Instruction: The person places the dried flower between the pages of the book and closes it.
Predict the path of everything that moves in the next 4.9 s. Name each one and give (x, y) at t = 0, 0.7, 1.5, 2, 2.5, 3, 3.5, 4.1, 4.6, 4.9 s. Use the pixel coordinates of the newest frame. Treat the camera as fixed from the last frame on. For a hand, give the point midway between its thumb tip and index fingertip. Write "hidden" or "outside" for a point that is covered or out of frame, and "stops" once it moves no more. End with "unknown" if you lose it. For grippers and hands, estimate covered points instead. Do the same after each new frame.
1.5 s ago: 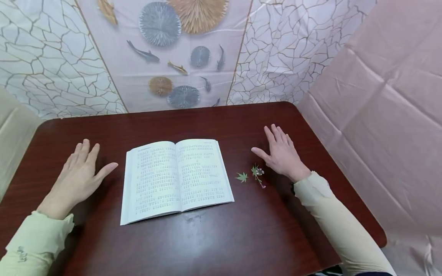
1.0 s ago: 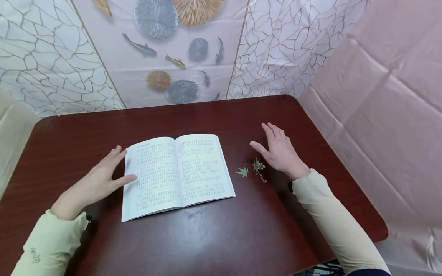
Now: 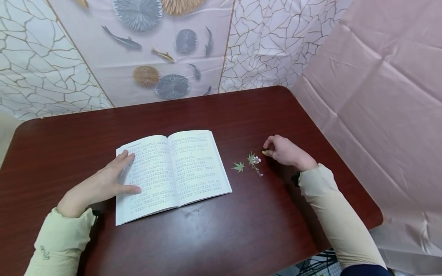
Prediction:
green maple leaf: (239, 167) (239, 167) (237, 162) (235, 163) (217, 148) (202, 154) (198, 160) stops
right hand: (269, 151) (250, 156) (242, 165) (241, 164) (223, 148) (207, 151) (202, 158) (203, 157) (204, 154) (211, 145)

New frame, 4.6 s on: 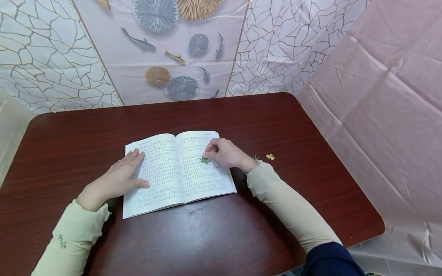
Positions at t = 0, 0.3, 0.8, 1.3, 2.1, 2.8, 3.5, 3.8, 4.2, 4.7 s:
right hand: (210, 155) (217, 146) (237, 139) (247, 140) (248, 141) (250, 143) (249, 143) (248, 143) (249, 143) (253, 143)

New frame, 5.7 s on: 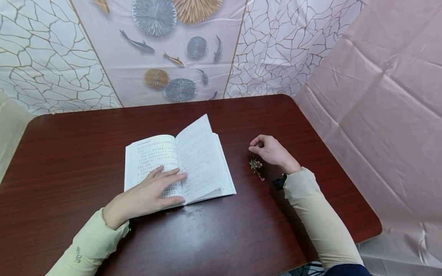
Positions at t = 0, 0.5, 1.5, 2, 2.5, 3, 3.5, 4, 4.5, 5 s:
left hand: (191, 187) (191, 191) (191, 192) (191, 192) (192, 191) (191, 191) (192, 191) (191, 191) (175, 184) (162, 182)
right hand: (254, 148) (256, 159) (257, 161) (257, 161) (258, 162) (260, 159) (266, 162) (267, 161) (267, 162) (264, 159)

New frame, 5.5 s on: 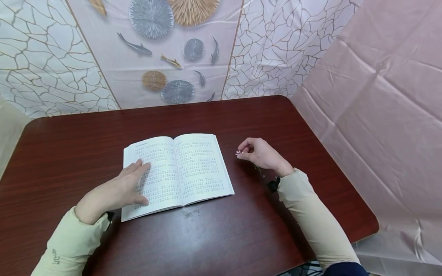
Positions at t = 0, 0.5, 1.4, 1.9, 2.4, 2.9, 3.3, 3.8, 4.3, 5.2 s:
small white and pink dried flower: (238, 153) (215, 157) (203, 161) (203, 161) (205, 162) (205, 161) (205, 161) (205, 161) (205, 161) hidden
left hand: (155, 182) (152, 183) (149, 182) (149, 183) (157, 177) (161, 173) (162, 171) (163, 172) (179, 175) (188, 191)
right hand: (243, 155) (220, 158) (209, 161) (209, 159) (212, 158) (225, 154) (229, 154) (230, 154) (235, 150) (249, 147)

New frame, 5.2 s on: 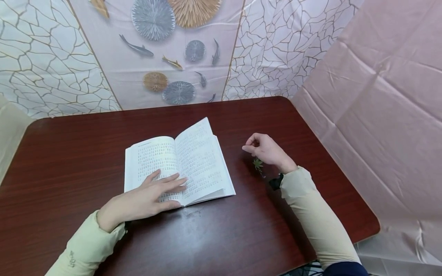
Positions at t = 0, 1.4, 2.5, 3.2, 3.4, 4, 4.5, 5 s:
green maple leaf: (258, 164) (257, 161) (245, 160) (214, 160) (212, 160) (206, 161) (207, 163) (208, 165)
left hand: (189, 192) (153, 182) stops
right hand: (250, 148) (262, 162) (249, 162) (220, 162) (217, 162) (211, 164) (212, 164) (213, 161)

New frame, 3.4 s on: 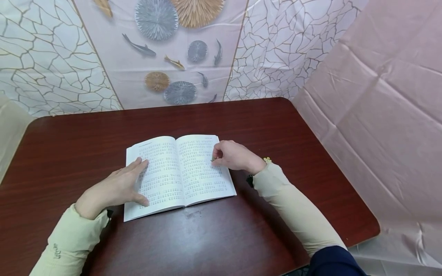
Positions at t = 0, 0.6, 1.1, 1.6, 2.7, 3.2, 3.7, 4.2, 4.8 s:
thin dried stem with pink bud: (259, 161) (259, 161) (259, 161) (259, 161) (259, 161) (264, 169) (268, 169) (269, 168) (269, 165)
right hand: (219, 162) (212, 164) (214, 165) (215, 162) (248, 149) (261, 157) stops

